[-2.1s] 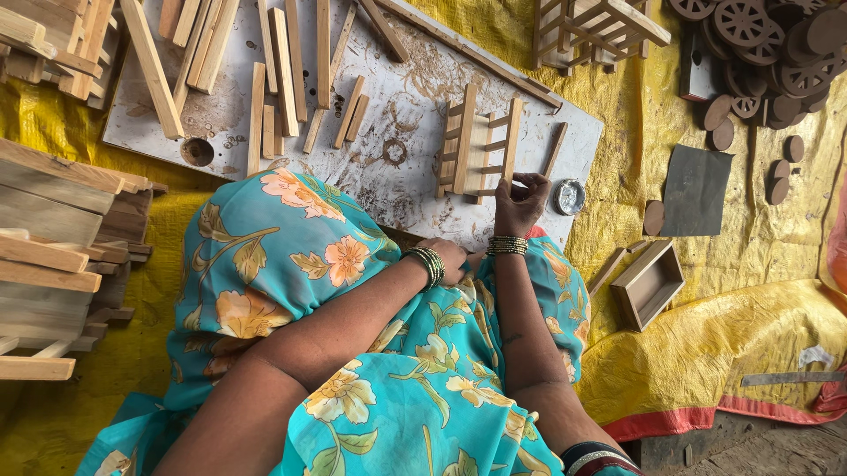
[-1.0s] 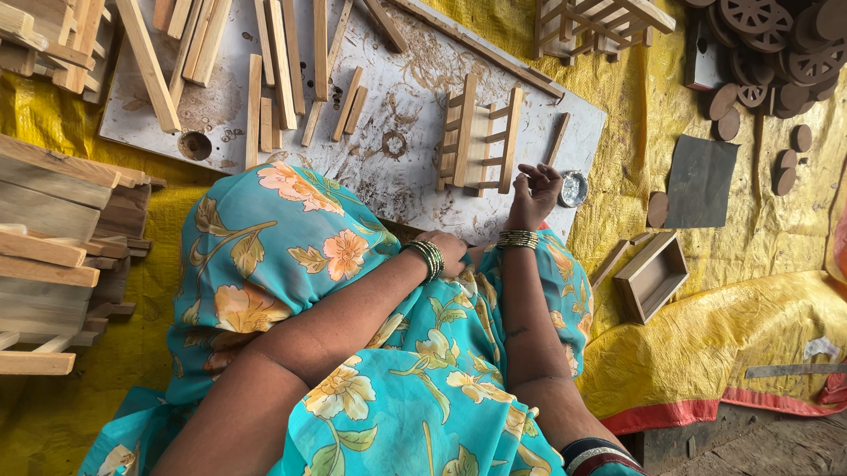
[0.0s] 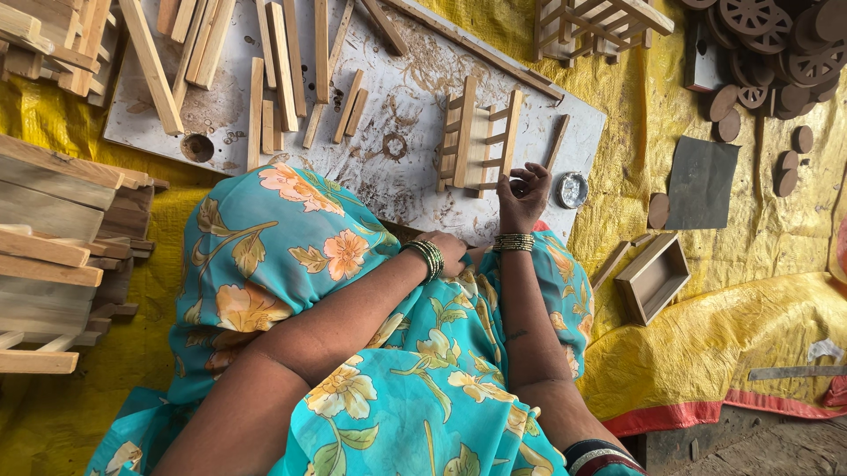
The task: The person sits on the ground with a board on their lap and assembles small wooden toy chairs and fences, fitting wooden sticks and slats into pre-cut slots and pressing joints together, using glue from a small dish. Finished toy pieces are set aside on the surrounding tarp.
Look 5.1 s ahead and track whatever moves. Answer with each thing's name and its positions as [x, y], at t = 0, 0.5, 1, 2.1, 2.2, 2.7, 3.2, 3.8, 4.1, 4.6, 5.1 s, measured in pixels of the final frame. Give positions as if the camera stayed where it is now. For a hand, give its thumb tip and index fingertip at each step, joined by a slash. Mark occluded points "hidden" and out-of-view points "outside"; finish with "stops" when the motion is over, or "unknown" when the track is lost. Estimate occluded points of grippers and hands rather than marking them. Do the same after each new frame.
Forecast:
left hand: [460, 266]/[457, 254] [459, 266]/[455, 254] [457, 265]/[453, 253] [454, 263]/[450, 251] [454, 263]/[450, 251] [454, 264]/[449, 251] [457, 259]/[447, 246] [436, 230]/[425, 227] [419, 209]/[413, 207] [404, 155]/[395, 147] [407, 132]/[404, 127]
right hand: [501, 175]/[526, 163] [498, 174]/[524, 162] [537, 170]/[558, 149] [487, 144]/[511, 99] [486, 142]/[511, 99] [484, 140]/[512, 98] [478, 134]/[513, 91] [523, 168]/[550, 147] [524, 161]/[541, 139] [521, 149]/[532, 129] [501, 140]/[492, 127]

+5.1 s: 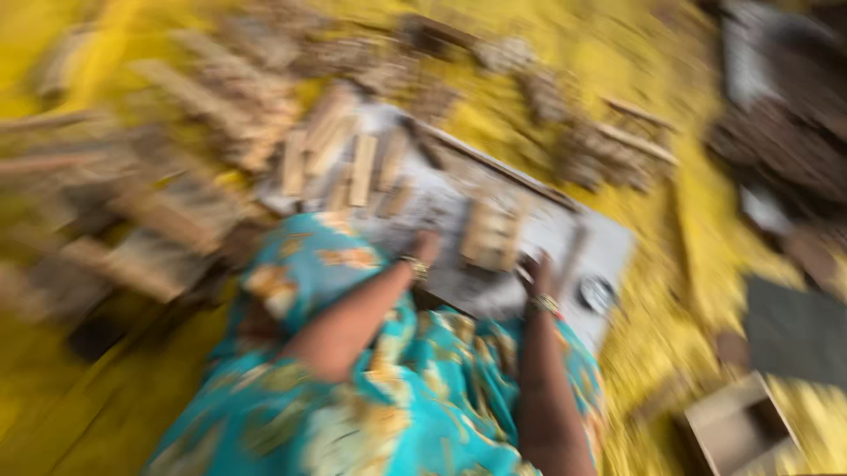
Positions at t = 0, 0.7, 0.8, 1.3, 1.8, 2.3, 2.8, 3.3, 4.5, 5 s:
wooden toy cart body with top rails: [494, 231] [496, 231] [496, 231] [497, 233] [495, 237] [478, 239] [451, 222] [410, 204] outside outside
left hand: [449, 229]/[449, 227] [466, 242]/[476, 235] [467, 241]/[475, 238] [473, 237]/[471, 236] [480, 246]/[479, 236] [464, 254]/[471, 240] [431, 236]/[436, 222] [399, 227]/[406, 211] outside [14, 276]/[3, 264]
right hand: [532, 246]/[528, 237] [536, 245]/[529, 243] [538, 246]/[530, 244] [539, 248]/[530, 245] [540, 248]/[527, 246] [539, 260]/[525, 254] [549, 276]/[544, 268] [524, 288]/[525, 274] [534, 266]/[527, 254] [537, 268]/[529, 256]

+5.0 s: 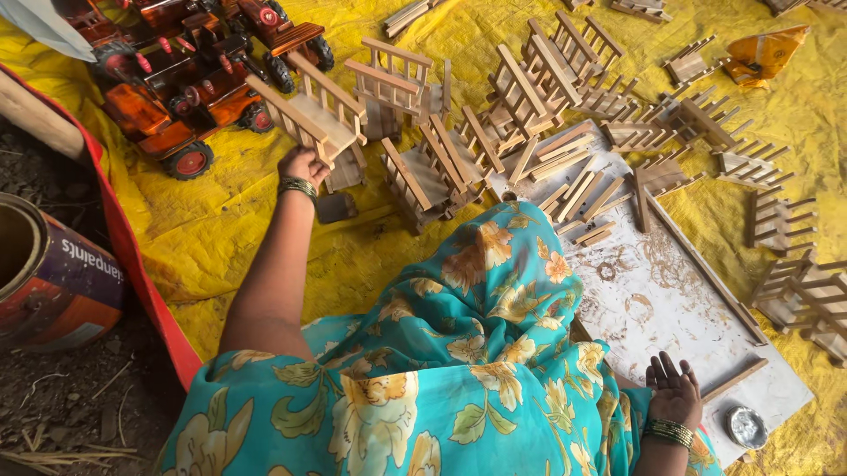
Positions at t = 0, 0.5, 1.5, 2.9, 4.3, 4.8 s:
wooden toy cart body with top rails: [312, 114] [323, 133] [329, 136] [337, 114] [337, 114] hidden
left hand: [316, 139]/[314, 128] [336, 148]/[332, 144] [344, 152]/[337, 147] [346, 191]/[351, 194] [600, 157]/[594, 158] [593, 155]/[586, 144]
right hand: [690, 366]/[685, 351] [691, 371]/[687, 355] [691, 373]/[685, 358] [681, 371]/[675, 355] [649, 329]/[641, 316] [638, 337]/[629, 325]

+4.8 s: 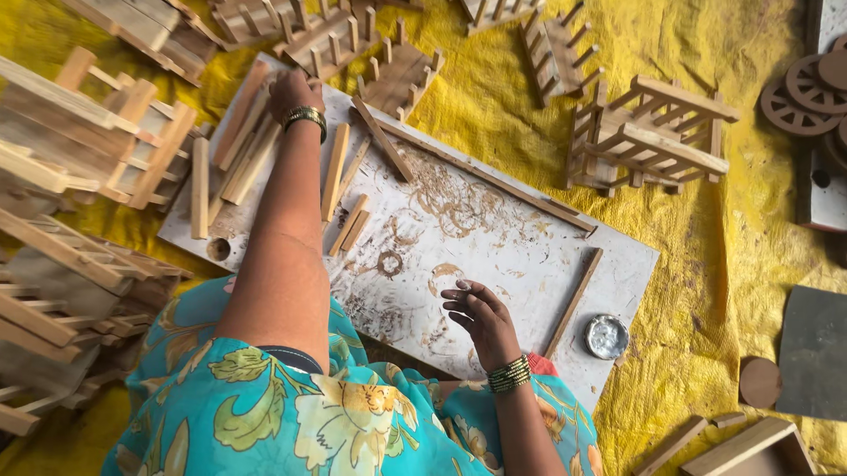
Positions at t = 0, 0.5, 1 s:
wooden toy cart base with upright pegs: [327, 42] [330, 25] [386, 102]
left hand: [320, 83]/[302, 74] [328, 63]/[313, 64] [357, 133]/[351, 129]
right hand: [471, 298]/[460, 286] [471, 295]/[461, 283] [540, 279]/[536, 262]

